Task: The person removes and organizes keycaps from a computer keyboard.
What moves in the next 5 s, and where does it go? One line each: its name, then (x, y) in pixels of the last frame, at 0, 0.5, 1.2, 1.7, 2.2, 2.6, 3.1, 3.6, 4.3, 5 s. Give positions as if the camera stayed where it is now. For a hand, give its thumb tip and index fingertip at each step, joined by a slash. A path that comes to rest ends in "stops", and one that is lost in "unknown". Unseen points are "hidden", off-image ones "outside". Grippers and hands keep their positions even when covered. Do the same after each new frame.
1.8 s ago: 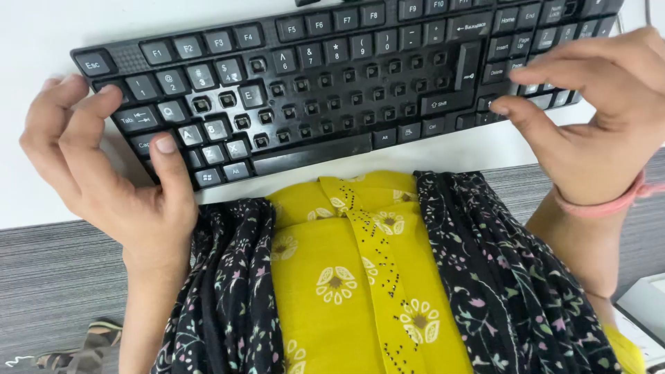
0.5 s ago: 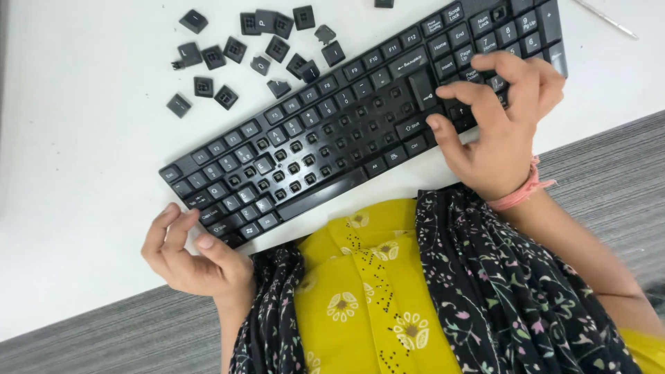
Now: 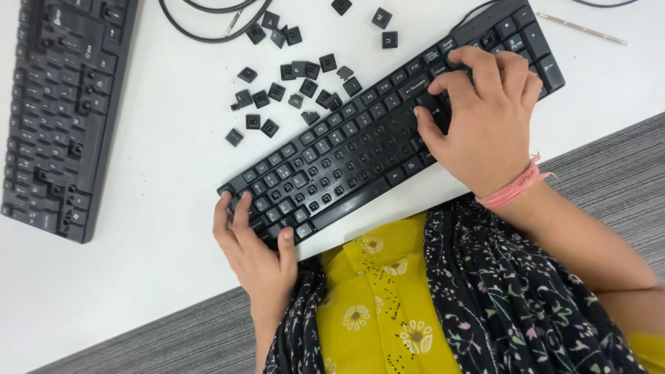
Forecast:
large black Enter keycap: (427, 104) (424, 112) (449, 118) (432, 173) (375, 199) (363, 190) (417, 127) (418, 120) (411, 122) (412, 127)
left hand: (287, 223)/(245, 196) (295, 226)/(247, 194) (294, 226)/(246, 196) (310, 248)/(286, 222) (372, 205)/(368, 178) (366, 202)/(360, 170) (265, 217)/(255, 202) (245, 222)/(204, 209) (256, 211)/(231, 195) (254, 220)/(228, 202)
right hand: (428, 112)/(440, 99) (423, 116)/(446, 108) (466, 107)/(458, 106) (446, 152)/(453, 150) (385, 213)/(389, 214) (385, 205)/(366, 182) (436, 139)/(420, 107) (438, 134)/(424, 99) (433, 133)/(424, 102) (463, 143)/(450, 118)

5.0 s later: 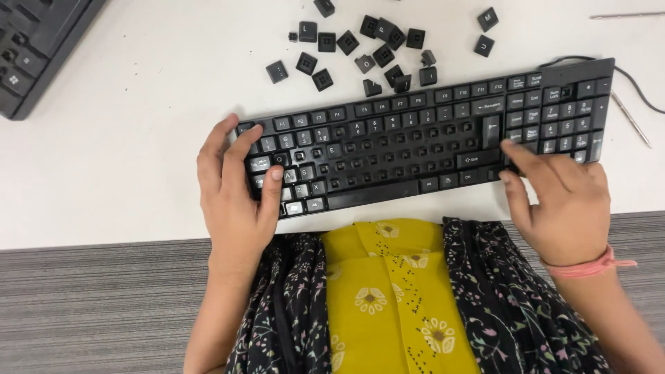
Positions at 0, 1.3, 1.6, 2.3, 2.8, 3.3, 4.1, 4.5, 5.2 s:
small black keycap: (276, 72) (186, 126) (170, 139) (207, 142) (220, 127) (236, 124) hidden hidden (219, 130)
black period keycap: (306, 63) (306, 63) (306, 63) (306, 63) (306, 63) (306, 63) (306, 63) (322, 109) (351, 186)
black L keycap: (308, 31) (308, 31) (308, 31) (308, 31) (308, 31) (308, 31) (308, 31) (328, 58) (395, 195)
left hand: (279, 164)/(256, 132) (190, 133)/(162, 108) (178, 153)/(137, 129) (233, 146)/(200, 145) (222, 126)/(216, 126) (231, 123)/(223, 121) (286, 118)/(284, 82) (291, 101)/(280, 88) (335, 218)/(347, 182)
right hand: (506, 174)/(508, 146) (474, 197)/(531, 150) (480, 192)/(536, 155) (508, 200)/(580, 167) (514, 186)/(591, 165) (446, 141)/(444, 121) (402, 75)/(390, 39) (330, 84)/(312, 63) (376, 210)/(379, 208)

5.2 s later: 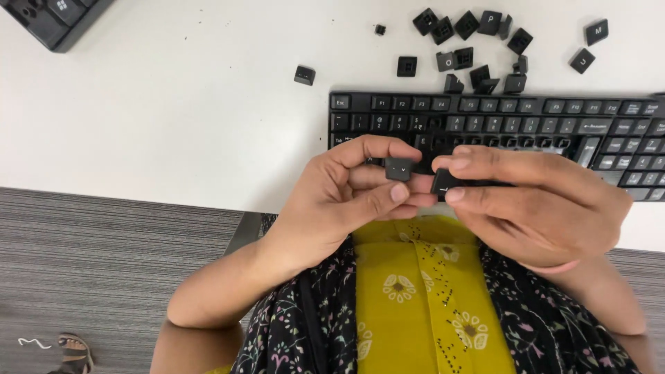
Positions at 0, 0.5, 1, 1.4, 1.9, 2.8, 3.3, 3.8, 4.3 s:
black period keycap: (398, 168) (397, 168) (382, 161) (358, 156) (352, 138) (349, 154) (386, 128) (427, 127) (419, 151)
black L keycap: (444, 184) (427, 174) (405, 169) (384, 159) (382, 130) (386, 154) (394, 139) (441, 137) hidden
black O keycap: (446, 61) (446, 61) (446, 61) (446, 61) (478, 65) (444, 97) (425, 115) (458, 118) (441, 141)
black P keycap: (490, 22) (490, 22) (490, 22) (490, 22) (490, 22) (490, 22) (508, 96) (382, 182) (369, 206)
left hand: (397, 189)/(414, 156) (402, 193)/(417, 154) (391, 173)/(406, 149) (384, 162)/(395, 141) (384, 146)/(394, 108) (385, 156)/(394, 131) (376, 104)/(424, 80) (366, 94)/(459, 74) (330, 109)/(445, 113)
right hand: (443, 188)/(454, 183) (421, 194)/(432, 188) (427, 182)/(424, 176) (464, 84)/(463, 53) (465, 89)/(477, 54) (508, 45)/(512, 9) (494, 101)/(508, 78) (513, 133)/(532, 112) (403, 201)/(374, 184)

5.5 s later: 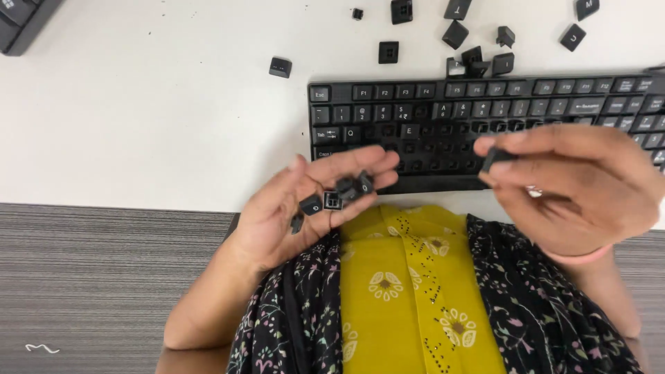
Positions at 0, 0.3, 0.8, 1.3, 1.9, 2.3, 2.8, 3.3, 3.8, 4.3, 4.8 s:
black O keycap: (364, 184) (388, 222) hidden hidden hidden hidden hidden hidden hidden hidden hidden
black H keycap: hidden hidden (358, 196) (345, 175) (374, 181) (368, 178) (370, 177) (397, 175) hidden hidden hidden
left hand: (298, 149)/(376, 150) (375, 205)/(403, 202) (349, 191)/(360, 185) (332, 172)/(341, 163) (351, 182)/(365, 174) (348, 182)/(362, 176) (354, 178)/(363, 172) (378, 176)/(387, 174) (399, 196)/(409, 201) (400, 196)/(409, 199) (404, 205)/(414, 202)
right hand: (482, 163)/(497, 156) (413, 239)/(410, 233) (403, 187)/(399, 157) (399, 183)/(411, 138) (406, 190)/(404, 156) (409, 193)/(405, 161) (434, 179)/(445, 153) (397, 187)/(404, 161) (416, 192)/(416, 180) (405, 204)/(416, 187) (399, 205)/(409, 197)

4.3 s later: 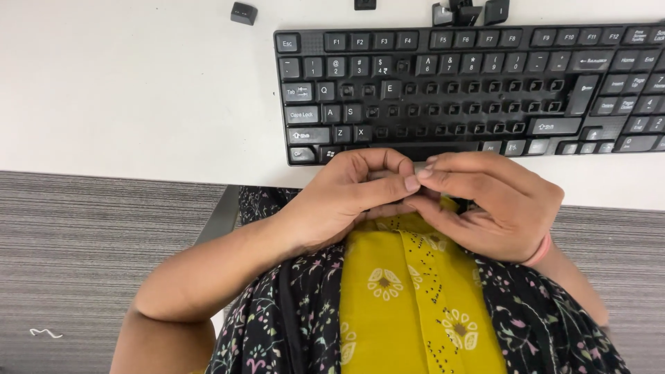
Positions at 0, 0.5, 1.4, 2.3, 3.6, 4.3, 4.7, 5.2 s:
black H keycap: hidden hidden (429, 189) (402, 120) hidden (435, 124) (430, 139) (432, 126)
left hand: (407, 180)/(416, 183) (411, 190)/(420, 187) (411, 196)/(423, 184) (193, 78)/(227, 92) (177, 74)/(214, 84) (195, 80)/(230, 84) (208, 84)/(241, 80) (252, 115)/(295, 111)
right hand: (411, 189)/(426, 170) (405, 190)/(418, 182) (426, 193)/(449, 188) (410, 145)/(379, 121) (467, 124)/(461, 111) (439, 131)/(448, 128) (434, 157)/(434, 144) (435, 161)/(435, 134)

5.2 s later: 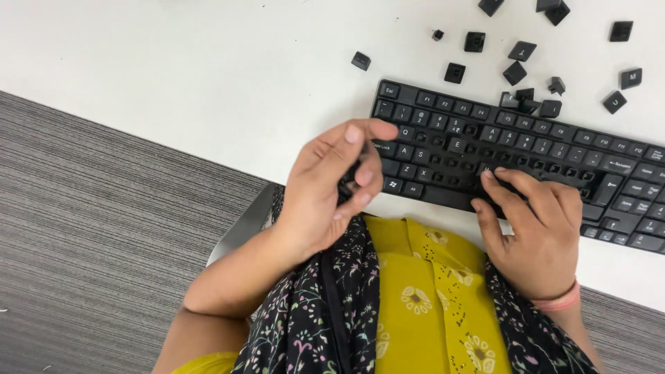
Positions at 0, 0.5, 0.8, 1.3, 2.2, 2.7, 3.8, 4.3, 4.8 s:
black O keycap: hidden hidden (419, 170) (437, 173) (441, 188) hidden hidden hidden hidden
black P keycap: hidden hidden (384, 210) (397, 211) (406, 222) (409, 223) hidden hidden hidden
black G keycap: hidden hidden (390, 193) (395, 194) (405, 207) (410, 209) hidden hidden hidden
left hand: (352, 125)/(386, 130) (400, 156)/(433, 145) (410, 162)/(448, 157) (422, 163)/(462, 155) (430, 189)/(474, 180) (434, 188)/(451, 194) (333, 79)/(354, 94) (347, 97)/(371, 100) (352, 102)/(375, 103)
right hand: (479, 201)/(486, 178) (476, 199)/(490, 169) (484, 203)/(500, 175) (466, 210)/(483, 185) (438, 225)/(448, 208) (483, 214)/(494, 206) (514, 194)/(501, 166) (503, 205)/(491, 178) (503, 210)/(490, 181)

